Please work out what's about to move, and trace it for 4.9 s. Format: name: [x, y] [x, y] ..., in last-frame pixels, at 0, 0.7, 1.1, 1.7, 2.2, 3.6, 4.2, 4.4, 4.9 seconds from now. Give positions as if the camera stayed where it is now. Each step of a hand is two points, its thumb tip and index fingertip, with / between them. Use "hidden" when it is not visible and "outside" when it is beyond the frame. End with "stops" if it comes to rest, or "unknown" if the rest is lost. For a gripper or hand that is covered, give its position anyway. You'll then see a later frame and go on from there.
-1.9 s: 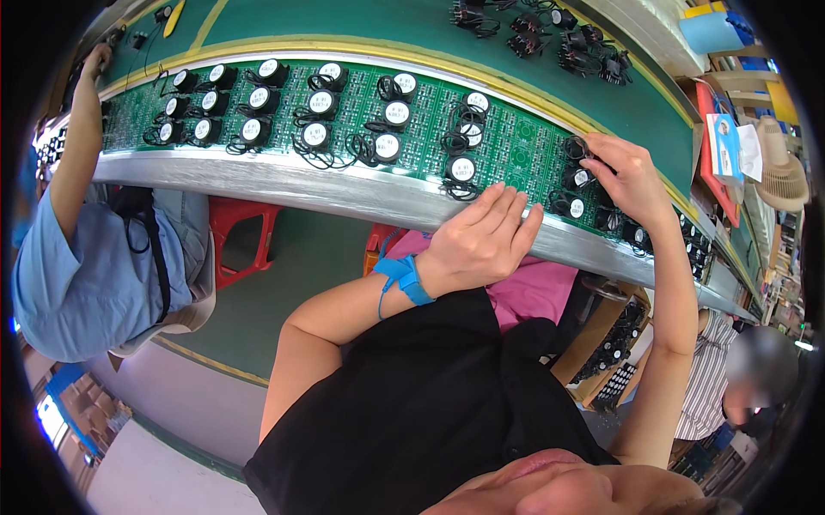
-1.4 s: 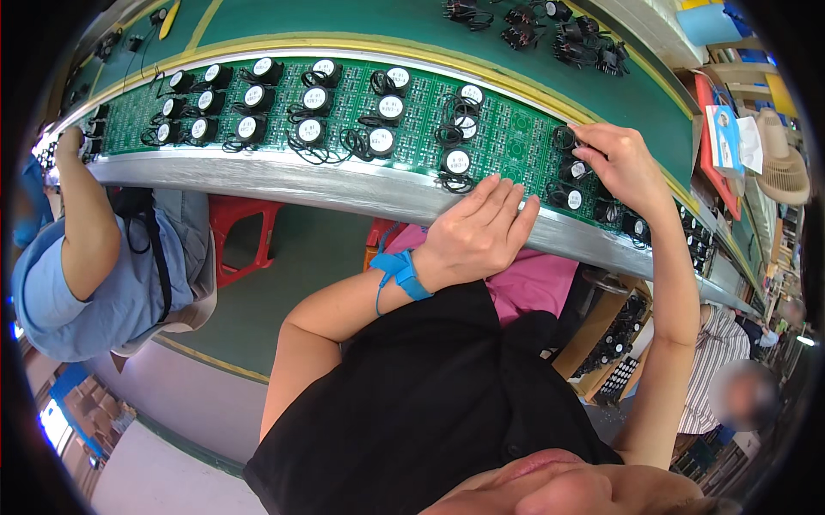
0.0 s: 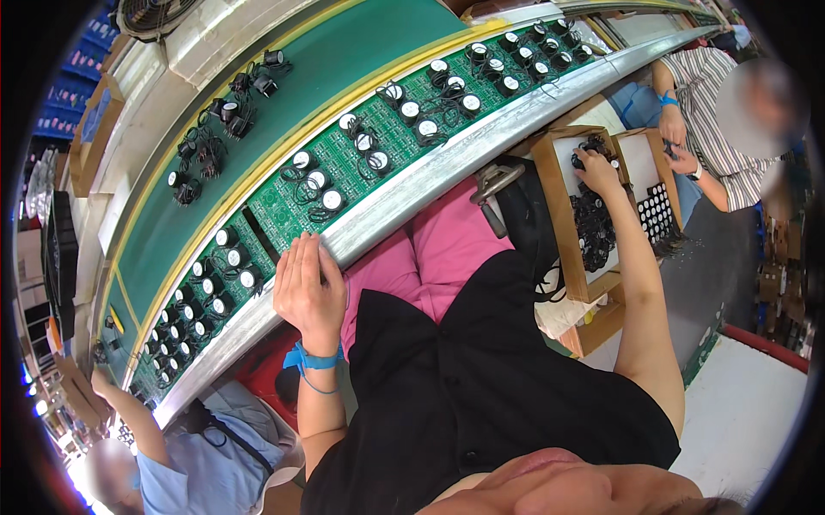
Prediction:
black wired buzzer with white label: [580, 158] [523, 227] [386, 250] [330, 298] [291, 232] stops
black wired buzzer with white label: hidden [508, 207] [353, 264] [296, 306] [295, 328] [278, 310] [271, 209] stops
left hand: [318, 249]/[316, 236] [455, 283]/[429, 205] [383, 262]/[376, 217] [321, 299]/[307, 252] [328, 319]/[308, 299] [331, 298]/[279, 303] [332, 270]/[316, 263] stops
right hand: [581, 170]/[577, 152] [523, 242]/[513, 207] [409, 272]/[369, 227] [356, 296]/[323, 274] [313, 227]/[273, 222] [311, 287]/[275, 280] [297, 196]/[274, 189] [296, 199]/[278, 190] [299, 198]/[284, 186]

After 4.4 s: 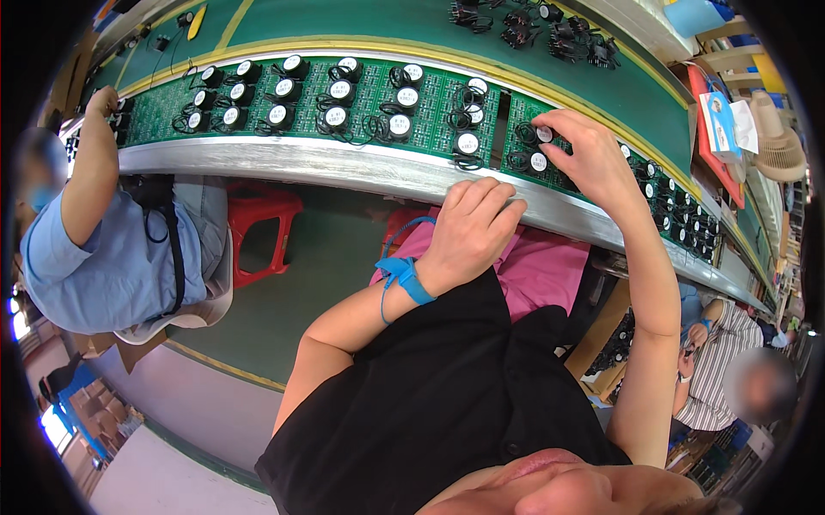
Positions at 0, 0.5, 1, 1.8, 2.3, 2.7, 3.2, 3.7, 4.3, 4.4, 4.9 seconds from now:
black wired buzzer with white label: hidden hidden hidden [635, 300] [630, 301] [651, 318] [594, 265] [544, 110] stops
left hand: [510, 216]/[521, 204] [509, 216]/[523, 204] [492, 205]/[508, 198] [479, 201]/[493, 193] [491, 218]/[510, 210] [562, 276]/[573, 267] [575, 252]/[581, 226] [534, 252]/[548, 234] [541, 251]/[554, 243] [540, 250]/[554, 244] [544, 257]/[558, 254]
right hand: [549, 145]/[542, 122] [549, 146]/[546, 124] [535, 155]/[528, 144] [635, 305]/[637, 299] [621, 309]/[627, 301] [634, 319]/[650, 309] [589, 286]/[591, 253] [549, 124]/[546, 99] [549, 127]/[543, 101] [550, 126]/[546, 103] [548, 123]/[540, 99]

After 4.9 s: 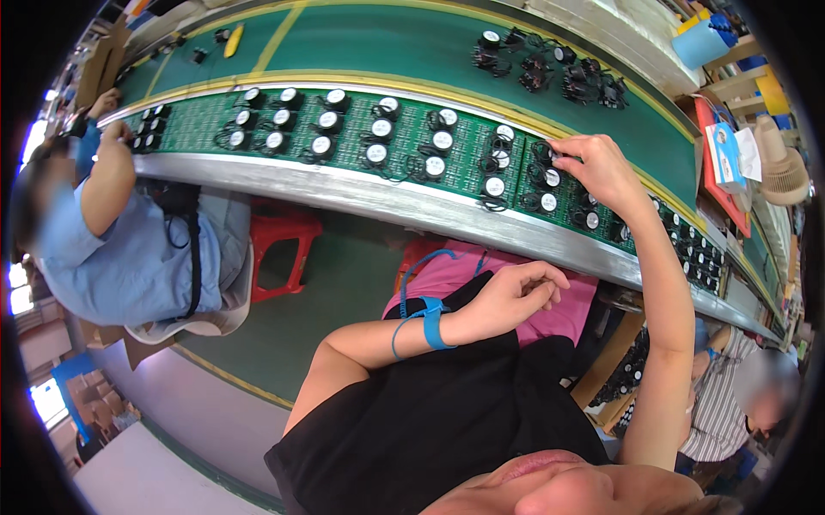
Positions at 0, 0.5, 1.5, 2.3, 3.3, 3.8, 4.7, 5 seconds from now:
bare green circuit board: [195, 125] [195, 125] [195, 125] [183, 118] [605, 232] [649, 244] [630, 250] [627, 254]
left hand: [552, 288]/[566, 286] [318, 194]/[298, 167] [217, 133]/[193, 123] [189, 138]/[188, 122] [579, 324]/[614, 305] [514, 264]/[525, 265] [235, 123]/[250, 98] [236, 114]/[245, 95]
right hand: [560, 163]/[552, 141] [620, 268]/[619, 255] [616, 301]/[616, 290] [613, 303]/[613, 292] [622, 337]/[613, 281] [664, 320]/[665, 295] [651, 317]/[649, 296] [651, 320]/[649, 299]

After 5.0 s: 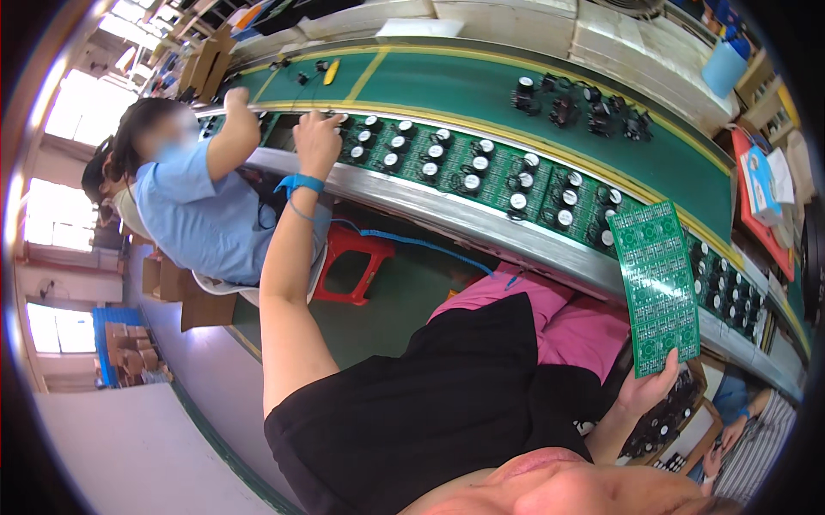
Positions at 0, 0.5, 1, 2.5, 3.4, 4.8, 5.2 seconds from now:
bare green circuit board: [656, 287] [659, 299] [667, 313] [705, 367] [697, 347] [654, 330] [649, 330]
green circuit board with buzzers: [478, 165] [480, 166] [480, 167] [414, 145] [414, 145] [535, 187] [543, 191]
green circuit board with buzzers: [601, 212] [601, 212] [601, 212] [612, 217] [606, 217] [697, 268] [697, 268]
green circuit board with buzzers: [365, 138] [381, 139] stops
left hand: [332, 129]/[340, 116] [496, 230]/[518, 220] [533, 229]/[531, 217] [612, 267]/[606, 258] [614, 268]/[604, 254] [561, 232]/[548, 217] [573, 254]/[563, 224]
right hand: [675, 356]/[675, 334] [676, 368]/[676, 347] [677, 386]/[679, 363] [701, 433]/[708, 414] [703, 412]/[706, 390] [683, 387]/[683, 366] [676, 382]/[674, 363]

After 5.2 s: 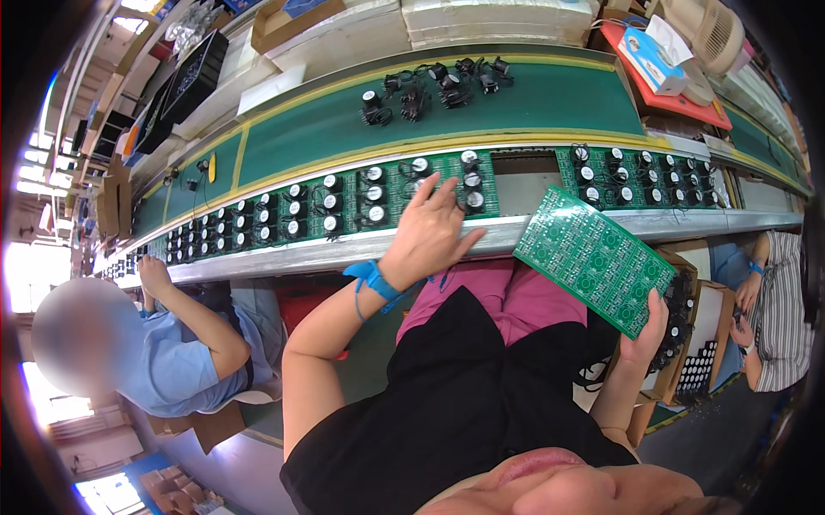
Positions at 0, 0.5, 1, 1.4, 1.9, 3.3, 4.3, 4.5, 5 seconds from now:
bare green circuit board: [597, 260] [621, 261] [613, 272] [617, 277] [631, 291] [556, 274] [464, 183] stops
green circuit board with buzzers: [423, 188] [459, 184] [455, 182] [459, 181] [496, 158] [628, 166] stops
left hand: [480, 231]/[458, 208] [398, 198]/[402, 195] [410, 177]/[413, 182] [419, 177]/[415, 175] [443, 153]/[440, 147] [479, 191]/[486, 183] [409, 192]/[404, 180] [411, 197]/[405, 186] [411, 199]/[387, 192]
right hand: [654, 292]/[643, 275] [677, 306]/[669, 283] [670, 316]/[663, 292] [671, 319]/[664, 300] [678, 340]/[674, 321] [626, 296]/[610, 281] [539, 262]/[537, 234] [530, 252]/[529, 225] [564, 287]/[561, 271]

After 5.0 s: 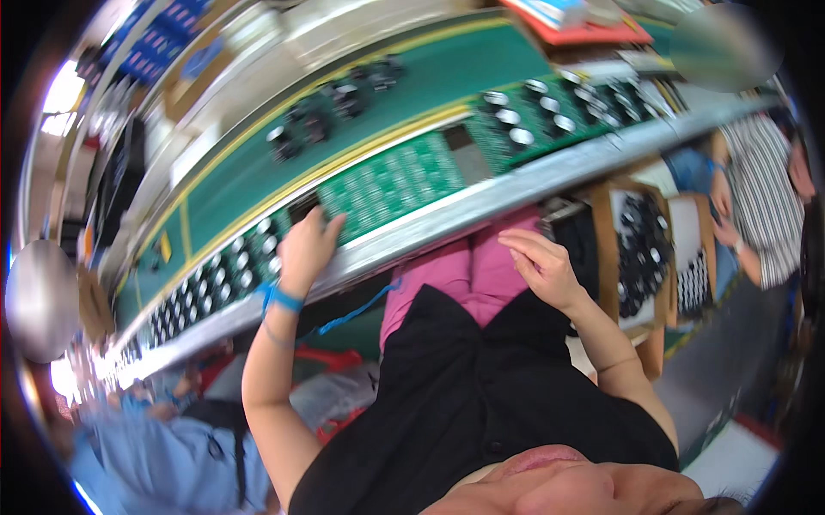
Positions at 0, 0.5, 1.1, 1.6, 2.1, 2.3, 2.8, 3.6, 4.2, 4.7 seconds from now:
bunch of black wired buzzers: hidden [630, 216] [626, 210] [622, 230] [457, 242] [425, 247] [410, 250] [417, 250] [411, 274] [431, 274]
black wired buzzer with white label: hidden hidden hidden hidden hidden hidden [452, 233] [429, 229] [449, 196] [451, 182]
left hand: [342, 219]/[320, 220] [370, 219]/[365, 211] [408, 242]/[409, 234] [547, 258]/[551, 227] [434, 215]/[453, 206] [414, 221]/[420, 208] [410, 225]/[416, 214] [401, 216]/[413, 211] [387, 248]/[417, 246] [424, 261]/[443, 247]
right hand: [515, 254]/[505, 240] [631, 230]/[637, 214] [619, 226]/[622, 207] [612, 253]/[621, 224] [480, 255]/[469, 219] [450, 256]/[434, 227] [453, 224]/[438, 208] [452, 236]/[423, 219] [459, 210]/[443, 184] [457, 189]/[448, 168]

